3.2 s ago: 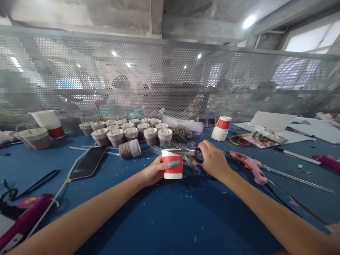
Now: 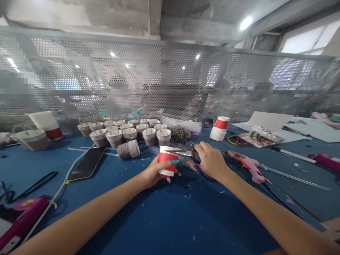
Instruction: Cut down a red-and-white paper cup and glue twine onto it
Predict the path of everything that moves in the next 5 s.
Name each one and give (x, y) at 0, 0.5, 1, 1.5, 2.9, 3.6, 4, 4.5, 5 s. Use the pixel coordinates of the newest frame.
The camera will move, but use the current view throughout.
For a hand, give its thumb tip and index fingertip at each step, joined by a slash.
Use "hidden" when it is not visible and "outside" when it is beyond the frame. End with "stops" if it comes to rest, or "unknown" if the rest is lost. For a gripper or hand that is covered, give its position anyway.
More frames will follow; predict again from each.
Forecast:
left hand: (175, 162)/(176, 158) (176, 163)/(175, 159) (178, 164)/(173, 156) (178, 164)/(173, 155) (178, 165)/(168, 153) (177, 166)/(167, 152) (176, 166)/(166, 150) (177, 168)/(165, 149) (176, 167)/(163, 147)
right hand: (188, 159)/(195, 153) (189, 157)/(196, 153) (193, 154)/(203, 155) (188, 160)/(196, 153) (190, 156)/(199, 154) (190, 157)/(200, 155) (189, 156)/(199, 153) stops

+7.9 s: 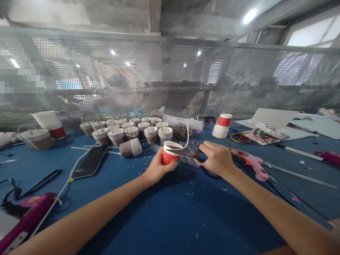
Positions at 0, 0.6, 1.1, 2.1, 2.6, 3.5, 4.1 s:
left hand: (178, 162)/(173, 149) (178, 164)/(170, 152) (177, 164)/(168, 150) (176, 163)/(168, 151) (176, 163)/(166, 148) stops
right hand: (195, 154)/(202, 154) (194, 157)/(200, 154) (189, 158)/(198, 154) stops

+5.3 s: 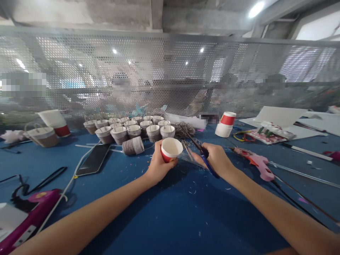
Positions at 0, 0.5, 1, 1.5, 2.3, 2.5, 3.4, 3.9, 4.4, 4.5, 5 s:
red-and-white paper cup: (171, 151) (170, 149) (173, 151) (174, 151) (175, 152) (175, 152) (176, 153) (176, 155) stops
left hand: (177, 159)/(168, 142) (176, 157)/(165, 141) (177, 158)/(168, 142) (178, 159)/(170, 143) (179, 160)/(169, 143) (179, 161)/(170, 144) (179, 164)/(172, 145) (180, 166)/(174, 148) (178, 171)/(175, 149) (178, 171)/(175, 149) (173, 168)/(177, 147)

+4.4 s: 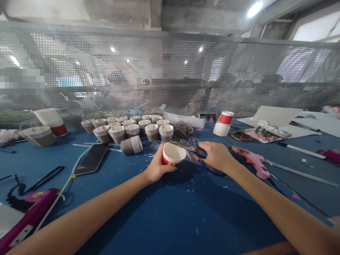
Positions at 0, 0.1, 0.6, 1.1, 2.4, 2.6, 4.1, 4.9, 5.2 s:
red-and-white paper cup: (174, 154) (174, 155) (172, 154) (174, 157) (176, 165) (176, 165) (176, 159) stops
left hand: (176, 170)/(173, 148) (176, 170)/(173, 148) (171, 167)/(175, 146) (170, 169)/(177, 150) (168, 175)/(183, 158) (168, 175)/(183, 160) (180, 171)/(179, 149) (178, 174)/(178, 153) (177, 173)/(177, 149)

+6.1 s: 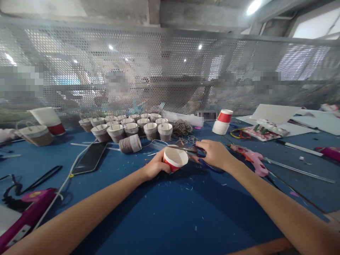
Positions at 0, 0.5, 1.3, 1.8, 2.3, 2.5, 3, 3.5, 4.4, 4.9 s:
red-and-white paper cup: (175, 159) (175, 159) (175, 160) (176, 161) (175, 157) (176, 155) (174, 158) (176, 161) (174, 153) (173, 152)
left hand: (169, 171)/(179, 151) (170, 171)/(178, 150) (168, 171)/(180, 152) (167, 172)/(179, 154) (170, 170)/(179, 151) (171, 169)/(177, 146) (163, 168)/(178, 151) (163, 170)/(180, 155) (167, 167)/(177, 147) (178, 166)/(175, 146)
right hand: (192, 155)/(198, 152) (193, 154)/(199, 152) (194, 153)/(199, 149) (193, 155)/(198, 152) (194, 147)/(203, 150) (194, 147)/(203, 149) (192, 152)/(197, 149) (191, 157)/(196, 153) (192, 149)/(200, 152) (190, 152)/(198, 156)

